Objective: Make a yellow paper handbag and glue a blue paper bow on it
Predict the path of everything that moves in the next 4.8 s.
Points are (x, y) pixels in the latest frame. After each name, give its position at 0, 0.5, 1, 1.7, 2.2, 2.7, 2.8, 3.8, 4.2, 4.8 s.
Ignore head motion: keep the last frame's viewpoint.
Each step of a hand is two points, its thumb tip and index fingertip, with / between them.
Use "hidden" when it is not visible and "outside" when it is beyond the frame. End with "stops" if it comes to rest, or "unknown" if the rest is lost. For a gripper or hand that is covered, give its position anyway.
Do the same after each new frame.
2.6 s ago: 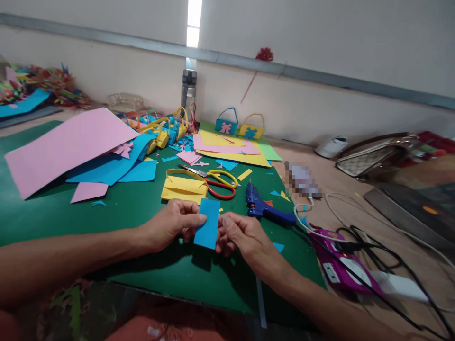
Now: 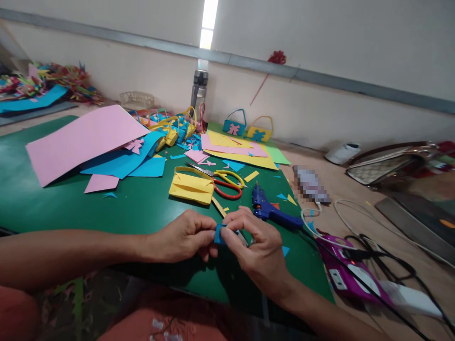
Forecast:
small blue paper piece: (220, 235) (220, 237) (220, 238) (219, 238) (221, 232) (221, 231) (222, 231) (222, 230) (221, 233) (218, 213)
left hand: (221, 234)/(215, 250) (220, 234)/(215, 253) (223, 236)/(216, 251) (220, 236)/(215, 252) (213, 233)/(209, 249) (214, 233)/(209, 250) (214, 233)/(209, 249) (212, 231)/(205, 243) (213, 231)/(205, 244) (216, 217)/(203, 227)
right hand: (224, 225)/(229, 239) (225, 226)/(230, 240) (225, 227)/(229, 243) (223, 227)/(228, 242) (223, 229)/(225, 227) (224, 230)/(226, 238) (224, 230)/(225, 239) (220, 232)/(221, 241) (228, 240)/(222, 244) (232, 213)/(231, 219)

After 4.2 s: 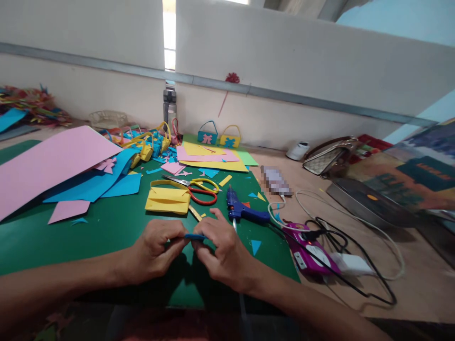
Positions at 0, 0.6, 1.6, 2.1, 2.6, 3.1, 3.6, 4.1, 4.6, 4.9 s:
small blue paper piece: (194, 237) (189, 218) (192, 228) (187, 233) (188, 232) (196, 224) (188, 225) (188, 241) (190, 235) (190, 245)
left hand: (186, 236)/(180, 250) (187, 222)/(177, 234) (185, 209)/(188, 236) (188, 219)/(177, 236) (187, 217)/(183, 235) (184, 214)/(188, 228) (186, 219)/(179, 231) (188, 231)/(183, 245) (189, 235)/(184, 252) (188, 238)/(176, 258)
right hand: (201, 241)/(195, 247) (202, 216)/(202, 222) (210, 223)/(199, 226) (202, 221)/(195, 218) (197, 228)/(196, 231) (205, 222)/(196, 225) (201, 218)/(191, 223) (193, 230)/(192, 240) (194, 227)/(196, 237) (192, 231)/(193, 245)

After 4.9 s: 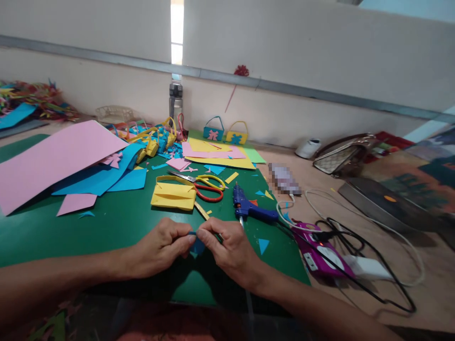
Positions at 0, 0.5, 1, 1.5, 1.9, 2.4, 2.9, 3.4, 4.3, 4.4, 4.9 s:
small blue paper piece: (196, 242) (196, 244) (193, 234) (198, 225) (195, 224) (193, 224) (195, 241) (197, 251) (181, 203) (180, 199) (180, 192)
scissors with red and yellow handles: (196, 183) (196, 183) (196, 183) (196, 183) (196, 183) (196, 183) (196, 183) (196, 183) (197, 182) (206, 178) (225, 200)
left hand: (195, 235)/(182, 255) (194, 237)/(181, 252) (187, 219)/(176, 236) (196, 228)/(185, 239) (197, 227)/(184, 236) (196, 227)/(184, 237) (175, 237)/(188, 239) (181, 250)/(194, 251) (186, 199)/(174, 209) (185, 196)/(175, 206) (180, 187)/(172, 198)
right hand: (198, 229)/(200, 243) (199, 239)/(198, 249) (209, 222)/(210, 235) (200, 235)/(202, 249) (200, 229)/(205, 246) (200, 218)/(204, 237) (210, 218)/(207, 222) (192, 235)/(204, 250) (212, 186)/(207, 172) (224, 187)/(213, 170) (218, 205)/(217, 193)

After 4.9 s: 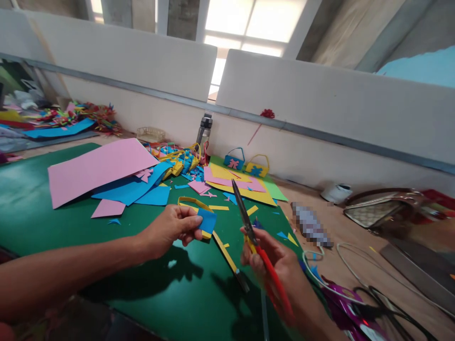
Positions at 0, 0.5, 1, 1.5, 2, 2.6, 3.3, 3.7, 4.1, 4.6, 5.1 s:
small blue paper piece: (206, 222) (204, 220) (201, 220) (210, 219) (235, 217) stops
scissors with red and yellow handles: (254, 242) (247, 262) (230, 269) (237, 271) (260, 266) (254, 262) stops
left hand: (207, 217)/(196, 226) (206, 221)/(195, 223) (204, 220)/(199, 220) (214, 220)/(201, 222) (240, 218)/(217, 218) stops
right hand: (246, 246)/(240, 229) (254, 273)/(230, 257) (233, 282)/(217, 270) (237, 284)/(219, 267) (264, 273)/(237, 263) (254, 271)/(233, 262) (252, 271)/(233, 263) (250, 270)/(233, 265) stops

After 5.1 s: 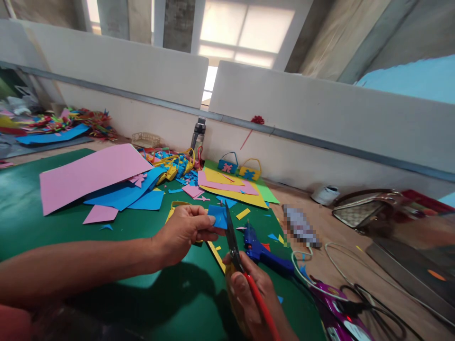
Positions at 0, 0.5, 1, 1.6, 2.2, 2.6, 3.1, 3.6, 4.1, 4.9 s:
small blue paper piece: (218, 217) (218, 217) (217, 218) (213, 220) (203, 224) (202, 229) (203, 230) (204, 227) stops
scissors with red and yellow handles: (237, 260) (238, 261) (239, 263) (241, 268) (233, 267) stops
left hand: (226, 216)/(206, 219) (226, 217)/(204, 218) (224, 217)/(202, 218) (217, 220)/(200, 219) (202, 226)/(190, 218) (199, 230)/(191, 225) (200, 233)/(194, 227) (208, 217)/(200, 229) (209, 217)/(204, 230) (212, 218)/(205, 232)
right hand: (232, 270)/(221, 265) (231, 268)/(223, 266) (234, 271)/(224, 269) (237, 276)/(227, 275) (227, 281)/(223, 277) (232, 297)/(221, 277) (231, 294)/(222, 280) (231, 288)/(220, 277) (236, 296)/(215, 272) (232, 287)/(220, 277)

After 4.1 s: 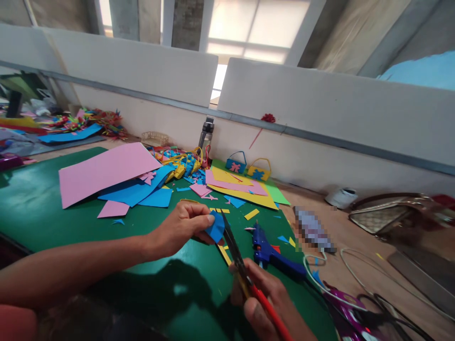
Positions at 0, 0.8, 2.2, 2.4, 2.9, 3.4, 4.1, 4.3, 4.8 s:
small blue paper piece: (216, 226) (217, 228) (216, 231) (214, 232) (215, 232) (214, 232) (215, 225) (217, 223) (223, 250)
scissors with red and yellow handles: (242, 270) (242, 269) (243, 270) (243, 269) (242, 268) (241, 266) (255, 258) (262, 255) (251, 245)
left hand: (220, 216)/(214, 229) (222, 217)/(215, 232) (219, 220)/(215, 232) (220, 218)/(214, 232) (219, 217)/(213, 232) (219, 217)/(215, 233) (217, 212)/(209, 229) (222, 220)/(213, 229) (229, 252)/(211, 258)
right hand: (248, 297)/(225, 272) (244, 288)/(230, 277) (244, 285)/(231, 281) (243, 283)/(231, 282) (238, 280)/(230, 280) (237, 280)/(231, 280) (244, 267)/(240, 265) (244, 263)/(245, 251) (230, 250)/(236, 232)

